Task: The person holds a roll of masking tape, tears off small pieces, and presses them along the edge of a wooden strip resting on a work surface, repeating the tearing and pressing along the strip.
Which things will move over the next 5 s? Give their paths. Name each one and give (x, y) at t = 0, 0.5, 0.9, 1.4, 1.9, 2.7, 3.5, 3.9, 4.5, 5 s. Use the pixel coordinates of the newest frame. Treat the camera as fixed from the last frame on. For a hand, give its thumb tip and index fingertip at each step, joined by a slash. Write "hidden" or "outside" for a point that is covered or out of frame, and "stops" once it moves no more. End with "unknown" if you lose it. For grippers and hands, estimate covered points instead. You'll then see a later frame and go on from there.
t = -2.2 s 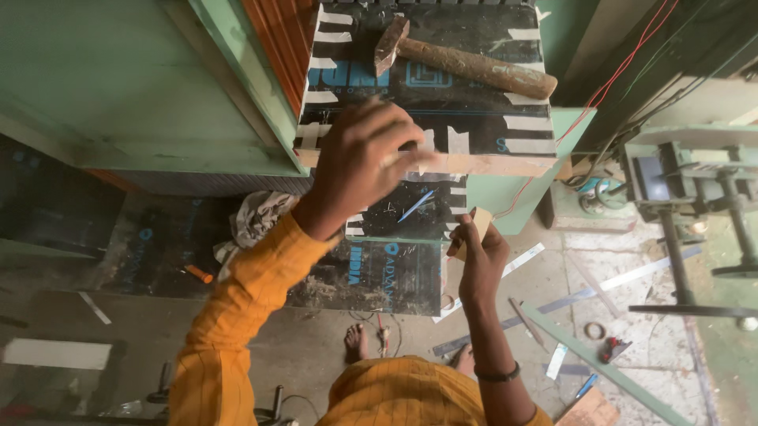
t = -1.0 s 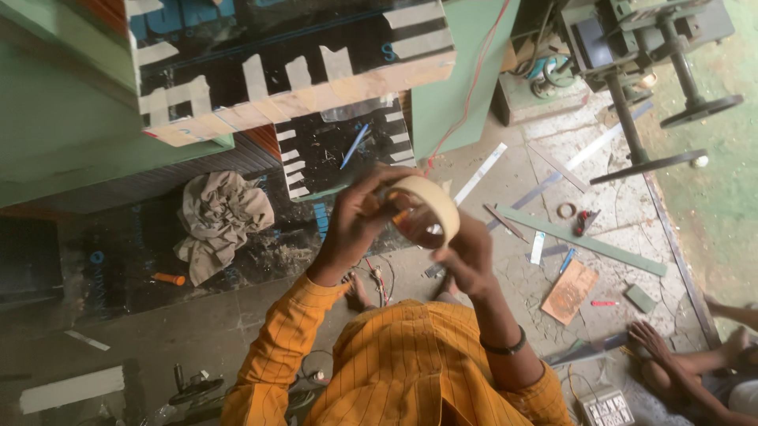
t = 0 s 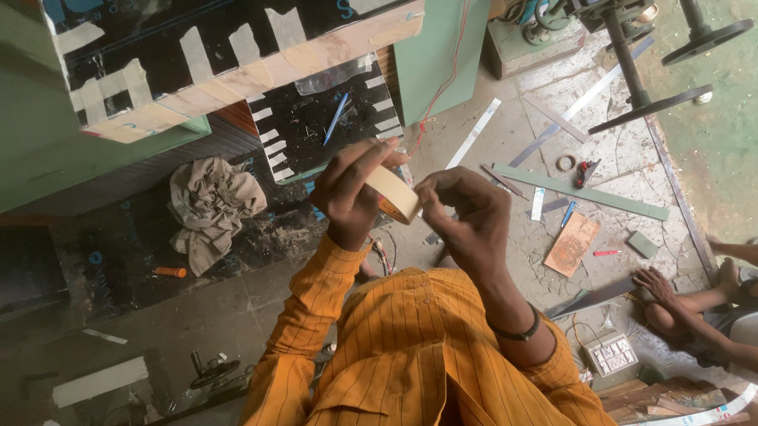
roll of masking tape: (391, 195) (394, 192) (370, 167) (387, 164) (373, 160) (349, 184) (328, 198) (296, 203) (347, 196) (360, 195)
left hand: (379, 153)/(387, 140) (387, 155)/(393, 142) (352, 137)/(359, 121) (376, 144)/(377, 131) (369, 149)/(375, 137) (319, 163)/(318, 162) (313, 193)/(306, 189) (247, 191)/(247, 194) (309, 206)/(305, 181) (311, 180)/(298, 180)
right hand: (423, 195)/(421, 190) (427, 195)/(431, 192) (456, 181)/(456, 188) (498, 226)/(496, 235) (377, 202)/(381, 175) (355, 204)/(358, 182) (330, 174)/(338, 196) (307, 179)/(324, 203) (353, 184)/(359, 204) (340, 202)/(367, 207)

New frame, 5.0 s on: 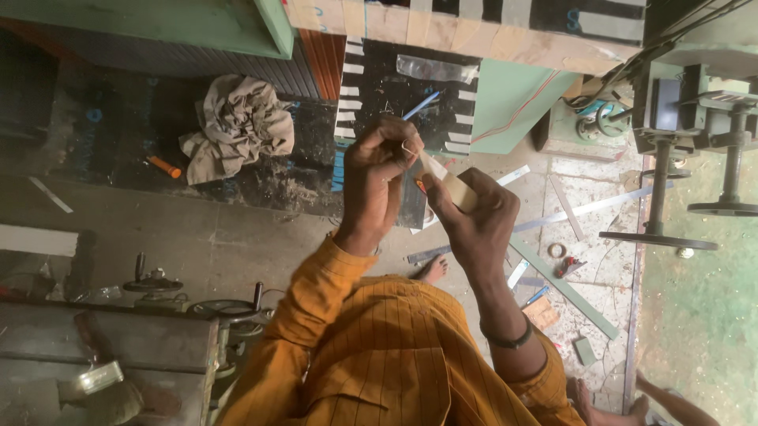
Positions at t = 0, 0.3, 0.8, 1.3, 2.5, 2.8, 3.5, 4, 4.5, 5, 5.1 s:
roll of masking tape: (448, 186) (451, 189) (464, 185) (477, 188) (526, 204) (516, 202) (446, 216) (434, 214) (427, 217) (424, 228) (422, 223)
left hand: (417, 150)/(410, 144) (418, 150)/(410, 142) (359, 151)/(371, 150) (401, 190)/(384, 161) (443, 217)/(442, 210) (439, 241)/(449, 219) (461, 206)/(460, 198) (454, 201)/(451, 192) (449, 202)/(445, 196) (438, 196)/(443, 198) (433, 188)/(441, 193)
right hand: (429, 183)/(444, 200) (427, 182)/(447, 200) (452, 214)/(453, 194) (465, 222)/(466, 202) (510, 235)/(512, 215) (503, 235)/(503, 217) (450, 242)/(475, 213) (442, 237)/(464, 208) (454, 227)/(463, 216) (457, 233)/(474, 223) (454, 235)/(479, 210)

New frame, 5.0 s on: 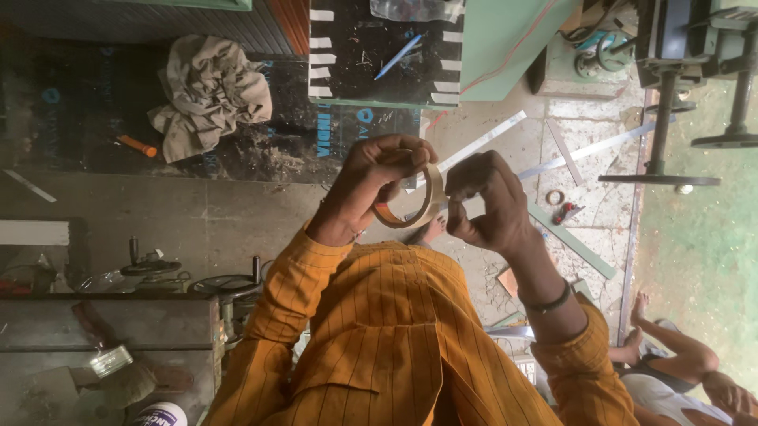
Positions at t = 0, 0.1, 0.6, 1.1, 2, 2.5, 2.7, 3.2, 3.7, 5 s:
roll of masking tape: (409, 195) (406, 189) (401, 157) (406, 123) hidden hidden hidden hidden hidden (449, 121)
left hand: (420, 158)/(427, 161) (414, 151)/(424, 155) (393, 123)/(410, 124) (403, 149)/(387, 91) (439, 2)/outside outside outside outside outside (390, 1)/outside
right hand: (444, 198)/(461, 187) (439, 202)/(465, 172) (431, 190)/(446, 161) (399, 157)/(406, 135) (423, 5)/(409, 10) outside outside outside outside/(402, 0) (475, 91)/(451, 117)

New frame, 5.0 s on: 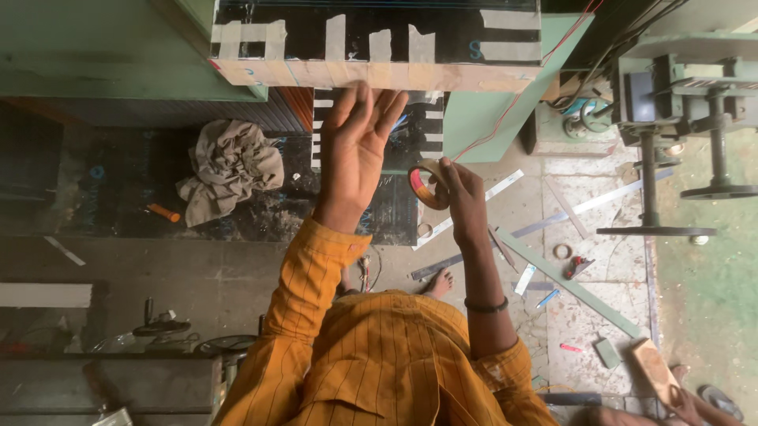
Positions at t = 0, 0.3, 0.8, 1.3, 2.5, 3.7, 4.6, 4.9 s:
roll of masking tape: (429, 185) (438, 188) (437, 175) (439, 172) (435, 113) (426, 154) (428, 143) hidden
left hand: (362, 99)/(372, 88) (357, 110)/(364, 78) (433, 188)/(434, 152) (438, 187)/(424, 179) (494, 37)/(464, 23) (471, 97)/(475, 13) (452, 97)/(451, 97) (461, 77)/(453, 61)
right hand: (448, 159)/(431, 181) (456, 169)/(438, 182) (423, 205)/(426, 186) (422, 202)/(425, 189) (462, 89)/(428, 142) (456, 105)/(448, 150) (442, 117)/(421, 145) (440, 89)/(425, 115)

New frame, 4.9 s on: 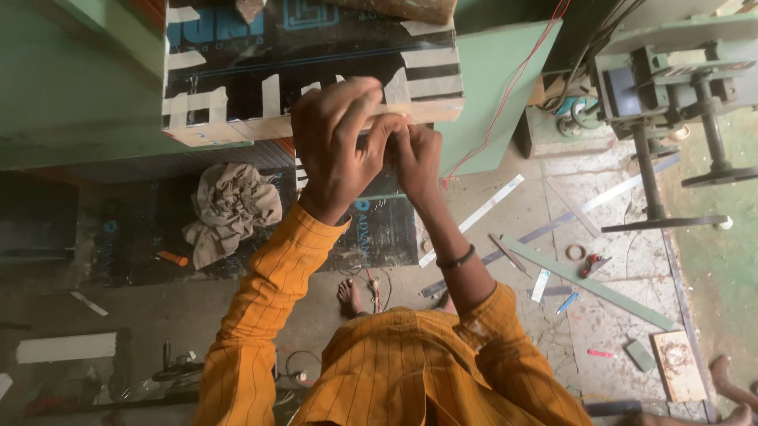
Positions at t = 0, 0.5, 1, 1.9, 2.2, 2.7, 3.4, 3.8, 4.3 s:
roll of masking tape: hidden hidden hidden hidden hidden (421, 156) (405, 166) (393, 171) (383, 181)
left hand: (399, 112)/(384, 101) (407, 114)/(396, 79) (382, 154)/(386, 133) (382, 151)/(362, 93) (390, 148)/(365, 88) (377, 153)/(369, 103) (367, 133)/(346, 124) (387, 164)/(377, 147) (374, 163)/(351, 158)
right hand: (398, 119)/(390, 144) (407, 112)/(401, 99) (408, 93)/(401, 97) (412, 93)/(399, 92) (402, 109)/(396, 92) (436, 131)/(422, 151) (408, 173)/(399, 168) (381, 197)/(382, 177) (388, 171)/(386, 188)

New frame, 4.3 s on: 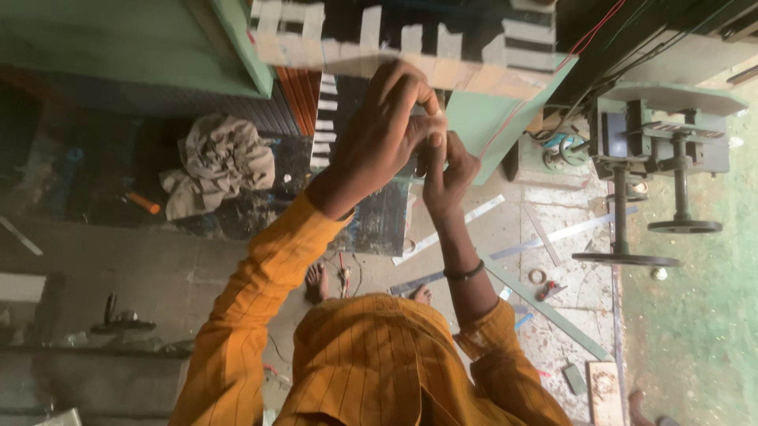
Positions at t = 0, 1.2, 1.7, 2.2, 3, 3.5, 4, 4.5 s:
roll of masking tape: (428, 151) hidden hidden hidden (445, 151) (453, 193) (463, 194) (469, 177)
left hand: (444, 123)/(428, 111) (432, 62)/(445, 27) (409, 112)/(422, 78) (397, 118)/(399, 51) (390, 107)/(383, 69) (349, 109)/(348, 68) (348, 124)/(343, 73) (465, 191)/(464, 170)
right hand: (438, 140)/(426, 160) (433, 73)/(421, 81) (426, 66)/(431, 68) (441, 77)/(433, 68) (472, 130)/(457, 140) (476, 176)/(458, 193) (475, 184)/(461, 190) (450, 203)/(452, 190)

